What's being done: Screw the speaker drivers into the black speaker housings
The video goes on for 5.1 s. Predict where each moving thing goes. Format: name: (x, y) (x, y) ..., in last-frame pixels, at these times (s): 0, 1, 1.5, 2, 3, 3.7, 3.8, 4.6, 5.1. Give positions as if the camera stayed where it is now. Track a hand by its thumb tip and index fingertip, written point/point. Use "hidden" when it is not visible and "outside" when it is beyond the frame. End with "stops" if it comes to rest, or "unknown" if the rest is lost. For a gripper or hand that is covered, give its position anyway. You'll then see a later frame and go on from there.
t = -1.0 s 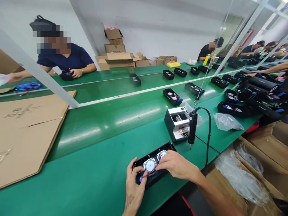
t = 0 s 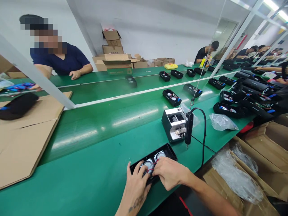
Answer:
black speaker housing with two drivers: (153, 163) (154, 156) (151, 157) (152, 157) (154, 167) (151, 157) stops
black electric screwdriver: (189, 128) (189, 128) (189, 128) (189, 128) (189, 125) (204, 127) (206, 124) (187, 144) (181, 145)
left hand: (147, 179)/(150, 175) (147, 173)/(148, 171) (147, 167)/(140, 167) (148, 169)/(140, 168) (152, 185)/(147, 182) (148, 167)/(147, 169) (148, 167)/(147, 170) (150, 167)/(148, 169) (151, 167)/(148, 169)
right hand: (160, 178)/(155, 180) (153, 171)/(148, 166) (148, 168)/(145, 160) (147, 167)/(143, 160) (187, 129)/(192, 122) (190, 125)/(193, 126) (191, 122)/(194, 121) (172, 146)/(176, 139) (167, 147)/(170, 141)

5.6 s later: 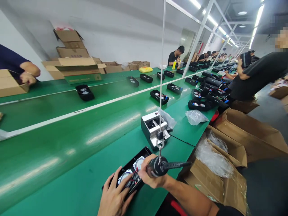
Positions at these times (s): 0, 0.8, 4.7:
black speaker housing with two drivers: (132, 174) (132, 185) (93, 125)
black electric screwdriver: (163, 143) (166, 127) (167, 134)

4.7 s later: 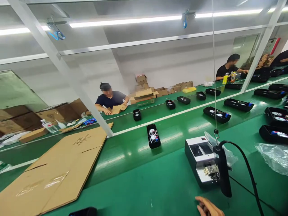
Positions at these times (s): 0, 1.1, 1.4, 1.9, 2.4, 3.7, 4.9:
black speaker housing with two drivers: (84, 212) (169, 212) outside outside outside (176, 207) (174, 214)

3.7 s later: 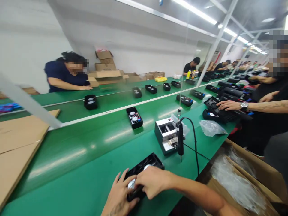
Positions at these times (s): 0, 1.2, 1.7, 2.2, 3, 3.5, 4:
black electric screwdriver: (180, 138) (180, 138) (185, 144) (184, 130) (174, 156) (171, 158) (169, 171)
left hand: (134, 200)/(137, 193) (140, 200)/(136, 199) unknown
right hand: (143, 194)/(137, 192) (154, 168)/(151, 162) (177, 142)/(179, 139) (172, 130)/(177, 130) (159, 162)/(162, 155) (156, 164)/(160, 160) (151, 174)/(156, 169)

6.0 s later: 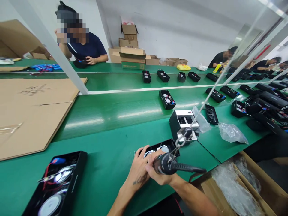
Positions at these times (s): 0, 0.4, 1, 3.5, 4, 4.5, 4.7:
black speaker housing with two drivers: (158, 154) (153, 166) (163, 152) (163, 96) (164, 100) stops
black speaker housing with two drivers: (58, 187) (58, 187) (58, 187) (58, 187) (58, 187) (118, 163) (140, 159)
black electric screwdriver: hidden (186, 165) (198, 133) stops
left hand: (154, 165)/(159, 154) (157, 174)/(155, 168) (148, 153)/(145, 155) (146, 113)/(144, 112) unknown

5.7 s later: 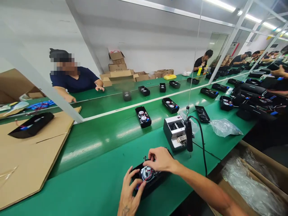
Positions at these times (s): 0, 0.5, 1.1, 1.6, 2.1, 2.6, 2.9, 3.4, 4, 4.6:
black speaker housing with two drivers: (152, 173) (153, 171) (150, 172) (153, 171) (153, 170) (152, 171) (152, 171) (154, 169) (155, 169) (154, 165)
left hand: (141, 182)/(142, 185) (143, 179)/(144, 182) (142, 178)/(144, 181) (144, 175)/(146, 182) (140, 176)/(143, 174) (147, 183)/(147, 178) (146, 179)/(147, 175) (148, 187)/(150, 179) (148, 185)/(154, 176) (152, 181)/(153, 177)
right hand: (144, 163)/(148, 161) (158, 150)/(156, 150) (158, 160)/(150, 159) (165, 174)/(157, 168) (158, 172)/(152, 169) (158, 170)/(149, 168) (157, 171)/(151, 175) (159, 178)/(153, 184) (160, 181)/(153, 185) (158, 178)/(150, 178)

